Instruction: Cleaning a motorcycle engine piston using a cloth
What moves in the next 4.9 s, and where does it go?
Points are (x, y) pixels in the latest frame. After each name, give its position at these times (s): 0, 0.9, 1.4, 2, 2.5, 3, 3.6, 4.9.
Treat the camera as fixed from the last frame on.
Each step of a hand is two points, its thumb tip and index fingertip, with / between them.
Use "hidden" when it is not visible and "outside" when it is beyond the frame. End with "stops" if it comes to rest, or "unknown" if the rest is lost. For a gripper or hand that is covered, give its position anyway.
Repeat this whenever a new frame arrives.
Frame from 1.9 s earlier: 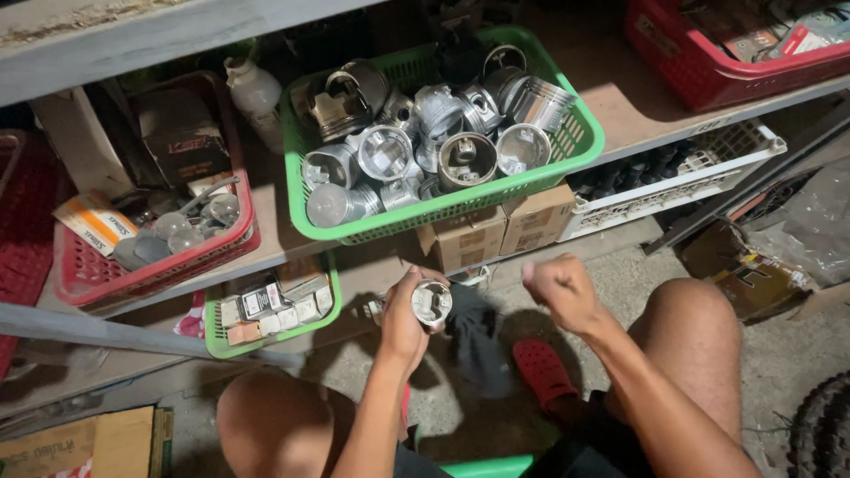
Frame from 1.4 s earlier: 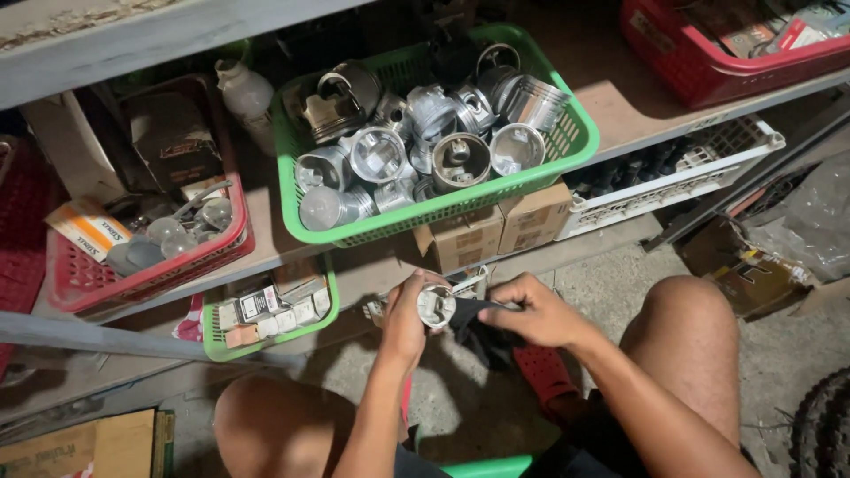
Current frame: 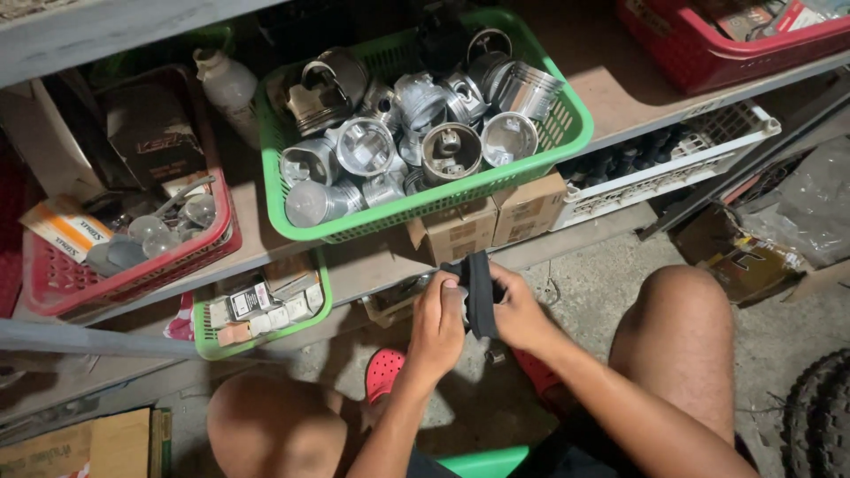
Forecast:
small silver piston: (462, 300) (438, 276) (448, 284) (458, 274) (443, 279) (429, 284) (467, 268) (464, 281)
black cloth: (479, 292) (471, 295) (471, 308) (487, 305) (463, 278) (464, 290) (481, 294) (479, 294)
left hand: (450, 285)/(465, 290) (435, 273)/(436, 260) (456, 302)/(454, 266) (444, 275)/(456, 254) (428, 273)/(442, 255) (446, 290)/(443, 260) (464, 302)/(463, 279) (468, 300)/(468, 274)
right hand: (456, 303)/(461, 290) (452, 307)/(456, 310) (458, 303)/(468, 310) (468, 289)/(479, 299) (459, 321)/(475, 307) (474, 308)/(469, 296) (486, 278)/(473, 265) (471, 290)/(469, 285)

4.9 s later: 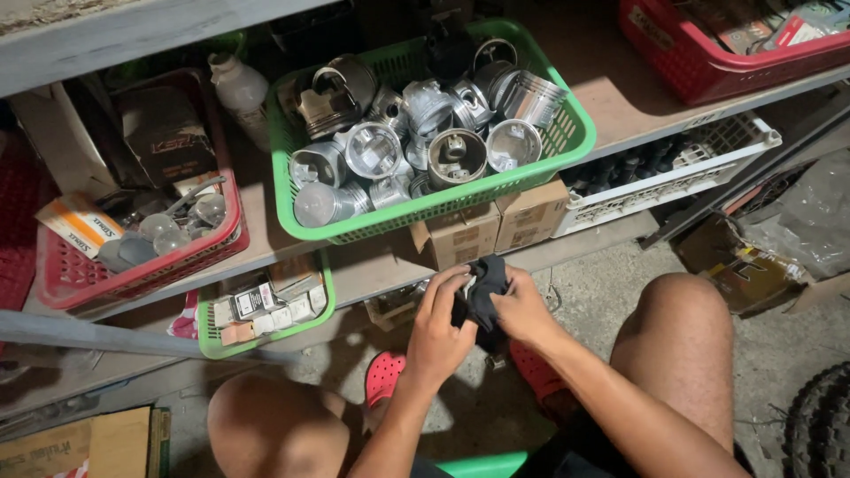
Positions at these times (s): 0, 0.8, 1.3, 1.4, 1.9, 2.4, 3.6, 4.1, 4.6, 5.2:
black cloth: (483, 297) (499, 314) (500, 313) (503, 312) (501, 291) (501, 297) (490, 297) (486, 300) (485, 300) (484, 311)
left hand: (473, 303)/(473, 277) (483, 310)/(473, 261) (483, 310)/(476, 265) (479, 308)/(472, 265) (471, 291)/(482, 302) (460, 284)/(473, 293) (452, 288)/(464, 315) (451, 270)/(461, 275) (461, 290)/(466, 296) (452, 278)/(463, 271)
right hand: (476, 293)/(473, 288) (476, 280)/(506, 305) (484, 307)/(489, 306) (489, 300)/(483, 307) (474, 302)/(484, 287) (485, 298)/(488, 295) (481, 307)/(493, 310) (474, 289)/(488, 302) (472, 301)/(485, 311) (469, 310)/(488, 323)

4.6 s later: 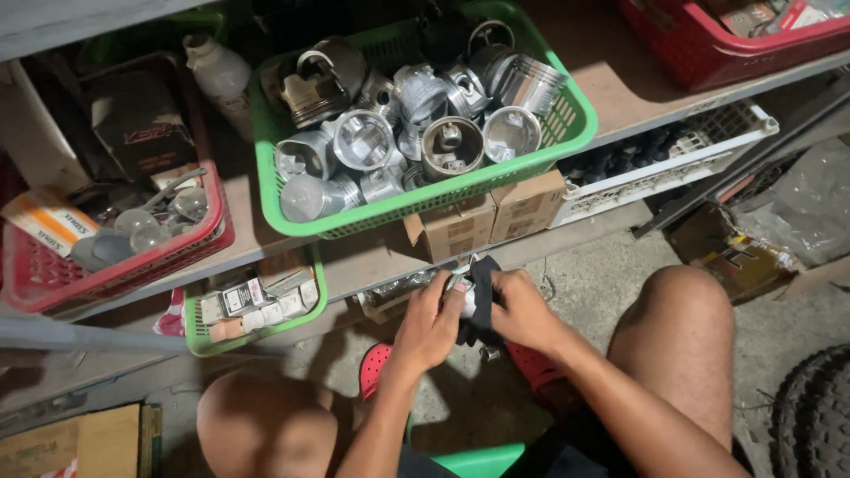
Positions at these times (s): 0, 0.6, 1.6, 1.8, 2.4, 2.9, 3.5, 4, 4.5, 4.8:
small silver piston: (464, 296) (463, 293) (461, 309) (464, 308) (464, 292) (475, 290) (467, 297) (460, 298) (465, 286) (457, 272)
black cloth: (483, 297) (482, 309) (478, 297) (475, 318) (490, 315) (493, 304) (493, 297) (494, 312) (501, 288) (499, 285)
left hand: (459, 288)/(464, 294) (449, 275)/(461, 268) (448, 278)/(456, 288) (455, 287)/(459, 286) (451, 273)/(465, 276) (475, 268)/(479, 274) (453, 274)/(469, 286) (444, 276)/(471, 293) (444, 274)/(466, 268) (478, 287)/(447, 249)
right hand: (470, 298)/(483, 309) (466, 308)/(486, 321) (466, 310)/(482, 301) (464, 314)/(491, 314) (472, 288)/(482, 315) (474, 282)/(487, 304) (475, 301)/(494, 301) (482, 305)/(497, 311) (486, 274)/(491, 290) (484, 270)/(495, 287)

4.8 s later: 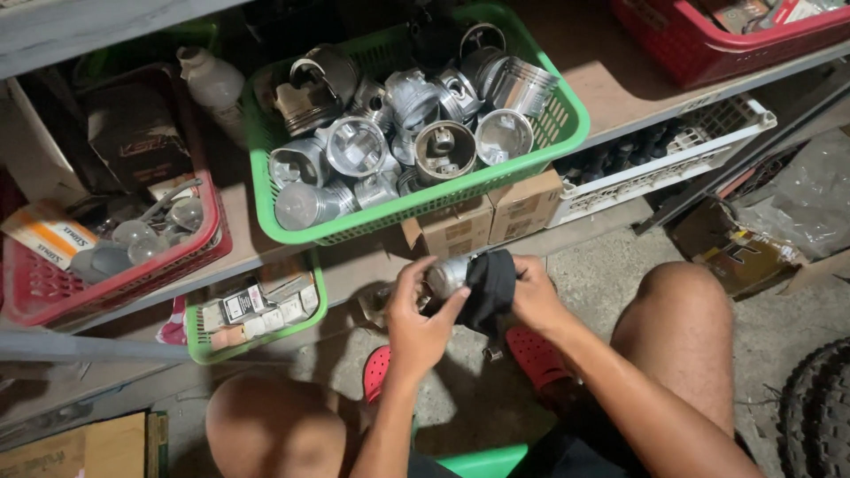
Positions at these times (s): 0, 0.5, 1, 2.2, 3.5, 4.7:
small silver piston: (448, 276) (491, 277) (533, 277) (450, 281) (453, 288) (457, 281)
black cloth: (490, 288) (468, 296) (527, 313) (496, 305) (480, 292) (490, 296)
left hand: (469, 290)/(436, 254) (468, 322)/(445, 247) (495, 320)/(513, 301) (457, 301)/(461, 275) (466, 308)/(479, 287) (460, 299)/(466, 276)
right hand: (474, 273)/(487, 290) (464, 288)/(459, 278) (478, 272)/(471, 265) (481, 266)/(473, 268) (477, 291)/(470, 269) (482, 273)/(470, 262)

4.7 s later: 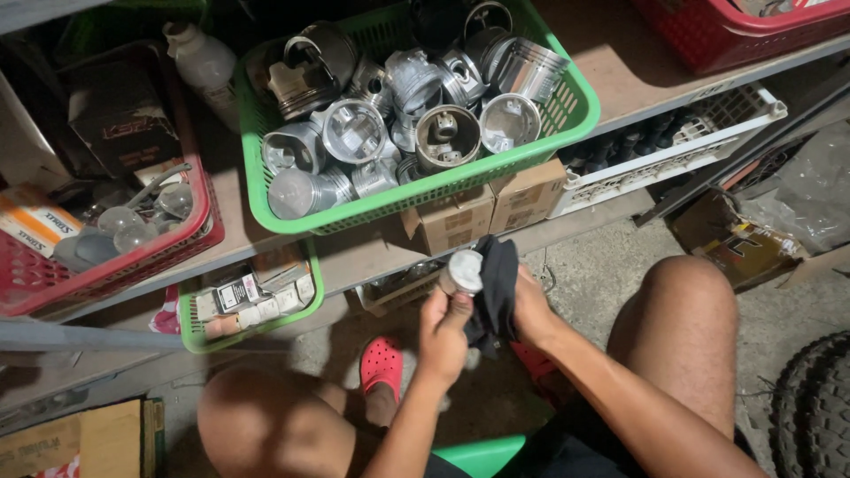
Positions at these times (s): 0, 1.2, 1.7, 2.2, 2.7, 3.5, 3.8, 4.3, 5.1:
small silver piston: (462, 272) (463, 280) (468, 287) (466, 288) (459, 286) (447, 284) (455, 277) (478, 289) (461, 286)
black cloth: (495, 288) (492, 290) (493, 291) (489, 291) (479, 290) (471, 289) (484, 294) (499, 286) (485, 288)
left hand: (465, 291)/(472, 267) (476, 296)/(482, 273) (480, 308)/(488, 277) (475, 312)/(484, 276) (475, 298)/(480, 266) (473, 297)/(477, 275) (469, 293)/(480, 276) (494, 304)/(492, 282) (482, 301)/(486, 277)
right hand: (487, 265)/(475, 253) (480, 275)/(476, 264) (477, 271)/(475, 264) (481, 265)/(470, 268) (471, 274)/(470, 266) (473, 287)/(467, 265) (491, 261)/(465, 259) (493, 259)/(475, 264) (476, 284)/(466, 260)

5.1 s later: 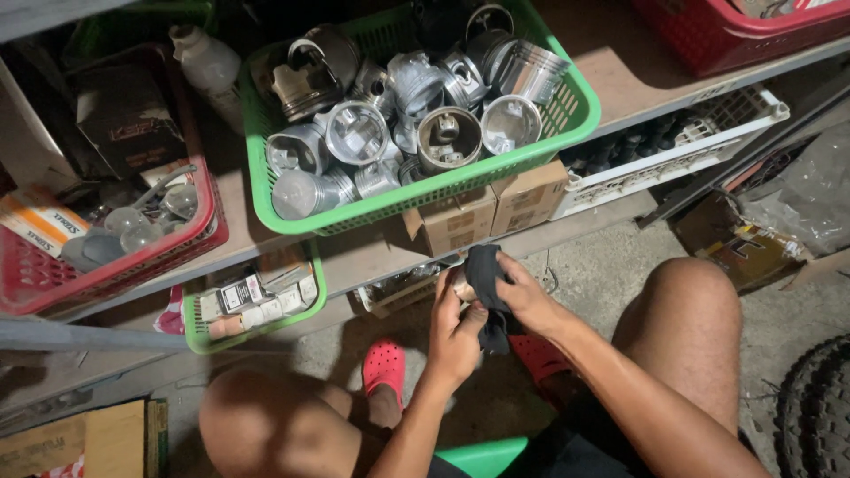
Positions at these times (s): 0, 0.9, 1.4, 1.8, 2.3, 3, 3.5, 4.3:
left hand: (483, 299)/(487, 274) (455, 287)/(454, 272) (477, 290)/(485, 275) (487, 303)/(494, 276) (454, 288)/(462, 264) (475, 292)/(479, 266) (467, 294)/(465, 266) (465, 291)/(463, 263)
right hand: (477, 282)/(467, 258) (483, 277)/(472, 247) (477, 289)/(467, 261) (491, 262)/(471, 261) (489, 270)/(478, 249) (478, 255)/(465, 252) (485, 268)/(477, 245) (487, 275)/(481, 246)

